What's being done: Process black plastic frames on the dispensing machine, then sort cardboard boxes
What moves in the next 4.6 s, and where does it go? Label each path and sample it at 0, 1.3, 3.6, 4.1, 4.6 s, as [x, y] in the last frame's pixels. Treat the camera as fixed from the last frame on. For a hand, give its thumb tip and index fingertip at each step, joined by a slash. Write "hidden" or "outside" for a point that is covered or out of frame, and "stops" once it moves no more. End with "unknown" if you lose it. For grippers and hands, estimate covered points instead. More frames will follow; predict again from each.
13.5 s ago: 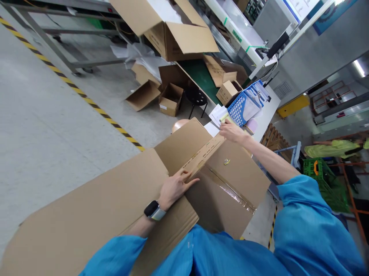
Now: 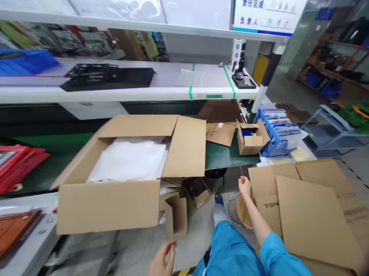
flattened carton with white label: [220, 133] [203, 135] [301, 239] hidden hidden
left hand: [173, 234]/[175, 233] [141, 165]/[132, 163] [161, 271]/[165, 270] [171, 232]/[167, 236] [160, 228]/[161, 229]
right hand: [241, 180]/[242, 178] [221, 148]/[222, 145] [195, 275]/outside unknown

